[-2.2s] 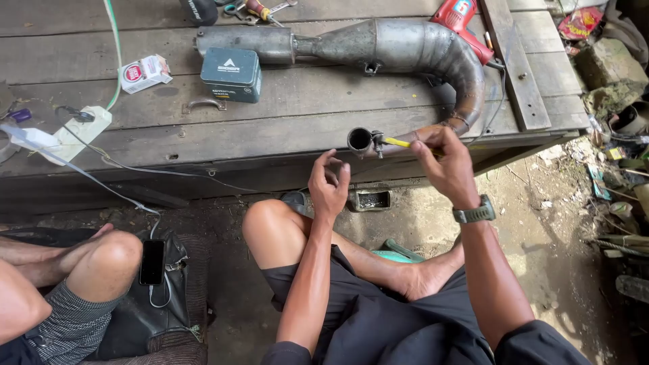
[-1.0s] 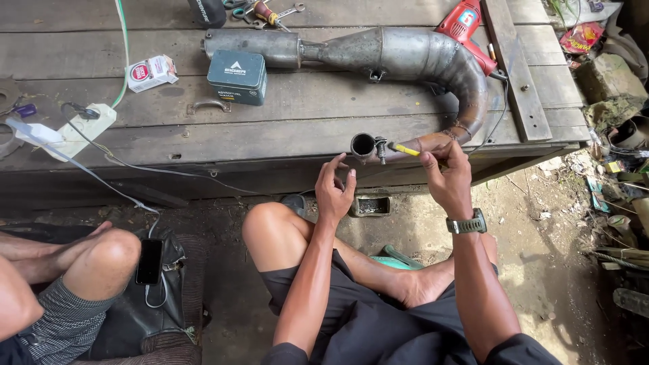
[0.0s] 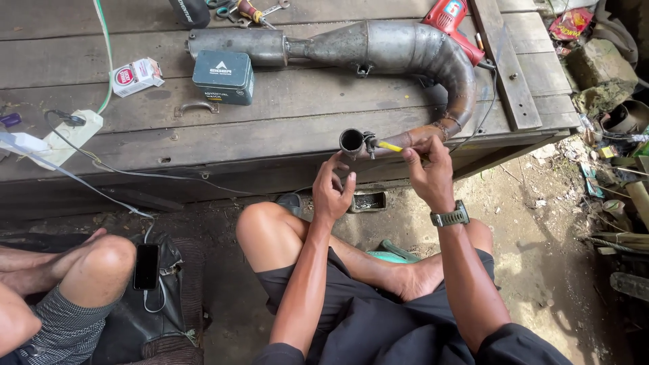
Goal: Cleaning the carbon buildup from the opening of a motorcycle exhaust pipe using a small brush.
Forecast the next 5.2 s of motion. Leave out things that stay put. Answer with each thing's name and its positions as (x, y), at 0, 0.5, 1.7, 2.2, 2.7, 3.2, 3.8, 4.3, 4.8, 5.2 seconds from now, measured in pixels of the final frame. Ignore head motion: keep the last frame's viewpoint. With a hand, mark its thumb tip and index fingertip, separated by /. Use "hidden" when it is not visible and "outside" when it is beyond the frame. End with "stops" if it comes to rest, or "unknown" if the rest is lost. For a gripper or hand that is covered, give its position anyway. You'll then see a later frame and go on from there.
left hand: (352, 172)/(342, 153) (352, 173)/(341, 150) (357, 173)/(349, 152) (357, 175)/(348, 154) (358, 175)/(350, 154) (357, 173)/(349, 152) (355, 176)/(341, 148) (361, 180)/(339, 144) stops

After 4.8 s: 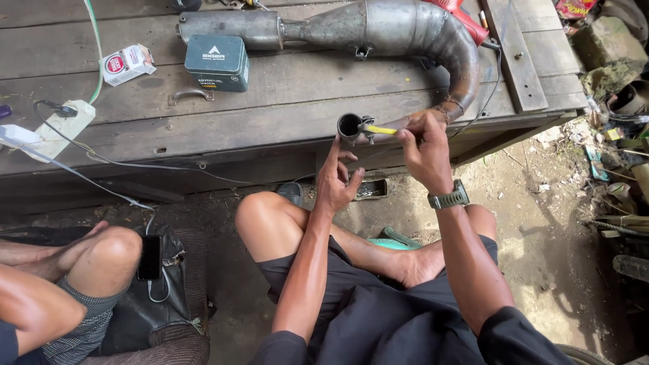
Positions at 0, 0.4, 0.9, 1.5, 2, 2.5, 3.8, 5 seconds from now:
small yellow brush: (386, 131) (389, 127) (392, 124) (392, 129) (386, 125) (404, 130) (398, 123) (404, 130)
metal motorcycle exhaust pipe: (385, 27) (386, 25) (382, 25) (385, 24) (388, 25) (435, 71) (401, 25) (403, 24)
left hand: (362, 173)/(337, 135) (362, 172)/(338, 135) (362, 173)/(335, 135) (365, 171)/(338, 133) (367, 172)/(340, 134) (358, 176)/(330, 138) (378, 156)/(347, 120) (378, 166)/(351, 127)
right hand: (399, 131)/(409, 135) (401, 126)/(411, 131) (404, 123)/(413, 127) (406, 124)/(412, 127) (401, 124)/(409, 129) (415, 129)/(423, 135) (413, 120)/(419, 130) (416, 131)/(417, 142)

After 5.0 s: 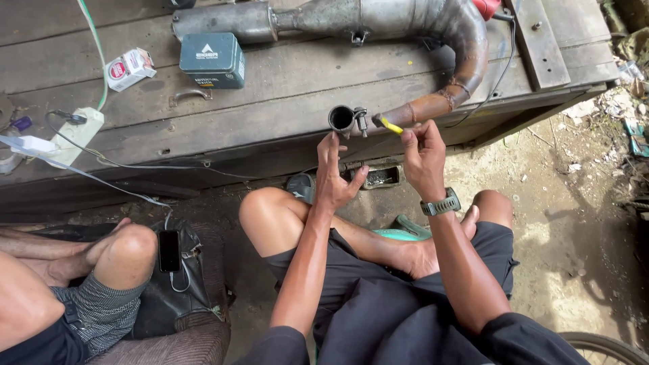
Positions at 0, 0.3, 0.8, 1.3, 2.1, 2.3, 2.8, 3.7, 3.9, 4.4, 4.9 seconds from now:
small yellow brush: (393, 128) (396, 126) (397, 124) (458, 127) (443, 91) (432, 89) (440, 107) (436, 150) (432, 152) (485, 140) (474, 139)
metal motorcycle exhaust pipe: (382, 14) (381, 9) (379, 5) (470, 18) (419, 5) (420, 12) (425, 39) (410, 76) (424, 75) (461, 59) (473, 52)
left hand: (368, 166)/(335, 129) (367, 165)/(336, 127) (367, 166)/(332, 130) (403, 149)/(377, 125) (392, 142)/(372, 130) (392, 140)/(374, 137) (384, 149)/(355, 127) (367, 175)/(358, 152) (376, 171)/(370, 152) (399, 157)/(398, 136) (408, 154)/(408, 131)
right hand: (406, 128)/(409, 140) (407, 128)/(412, 138) (409, 127)/(408, 133) (469, 134)/(470, 125) (456, 98)/(461, 97) (446, 98)/(454, 96) (457, 120)/(462, 111) (439, 153)/(447, 149) (438, 154)/(449, 154) (492, 142)/(501, 144) (483, 138)/(493, 144)

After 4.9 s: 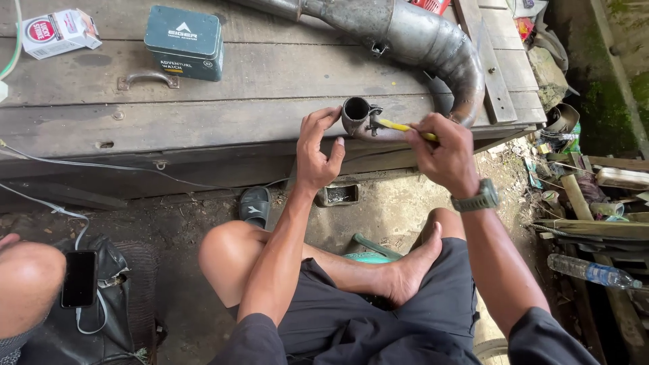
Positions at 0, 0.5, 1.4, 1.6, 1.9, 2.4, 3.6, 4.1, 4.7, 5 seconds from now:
small yellow brush: (404, 128) (409, 127) (418, 122) (406, 115) (398, 120) (410, 114) (414, 116) (421, 124) (406, 121) (401, 121)
metal motorcycle exhaust pipe: (408, 32) (404, 46) (402, 39) (403, 38) (402, 37) (402, 34) (406, 32) (408, 32) (409, 34) (403, 28)
right hand: (411, 127)/(420, 133) (418, 132)/(428, 134) (426, 119)/(435, 125) (422, 113)/(431, 121) (411, 118)/(423, 124) (425, 113)/(435, 119) (426, 115)/(436, 121) (428, 119)/(439, 127) (419, 122)/(430, 127) (413, 120)/(424, 123)

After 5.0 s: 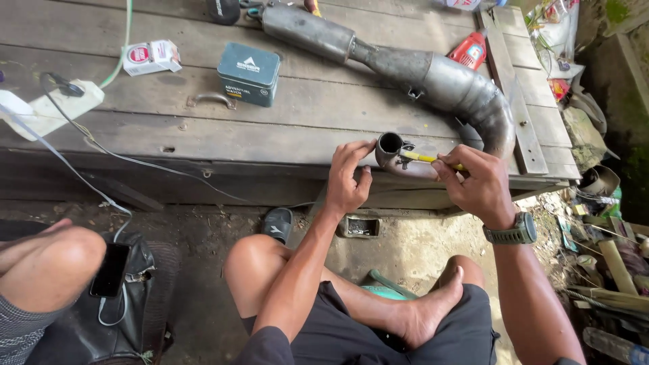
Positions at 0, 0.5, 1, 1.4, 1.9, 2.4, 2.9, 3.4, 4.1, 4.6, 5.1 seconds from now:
small yellow brush: (428, 159) (425, 160) (434, 160) (436, 154) (446, 153) (432, 157) (436, 160) (440, 161) (432, 162) (440, 159) (427, 160)
right hand: (439, 160)/(449, 164) (438, 161)/(446, 166) (446, 163)/(454, 165) (448, 157)/(456, 160) (453, 154)/(460, 159) (448, 156)/(454, 160) (448, 157)/(456, 164) (448, 160)/(455, 166) (443, 162)/(451, 168) (445, 159)/(453, 165) (439, 161)/(446, 168)

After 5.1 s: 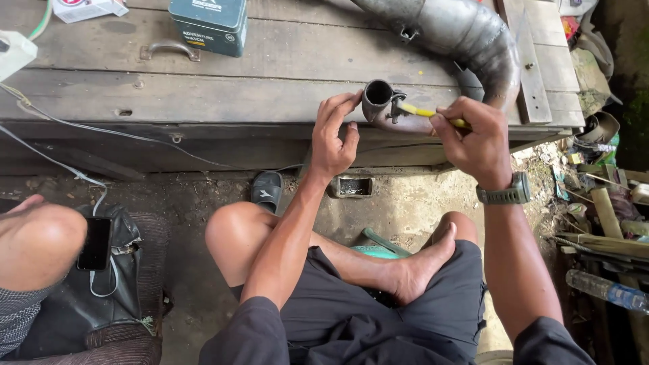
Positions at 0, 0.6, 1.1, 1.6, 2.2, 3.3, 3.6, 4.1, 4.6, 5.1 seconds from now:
right hand: (439, 115)/(447, 123) (448, 109)/(459, 115) (437, 109)/(446, 119) (435, 110)/(444, 121) (446, 116)/(456, 126) (439, 109)/(450, 121) (439, 115)/(450, 128) (428, 111)/(441, 123) (435, 119)/(447, 130) (441, 114)/(450, 124)

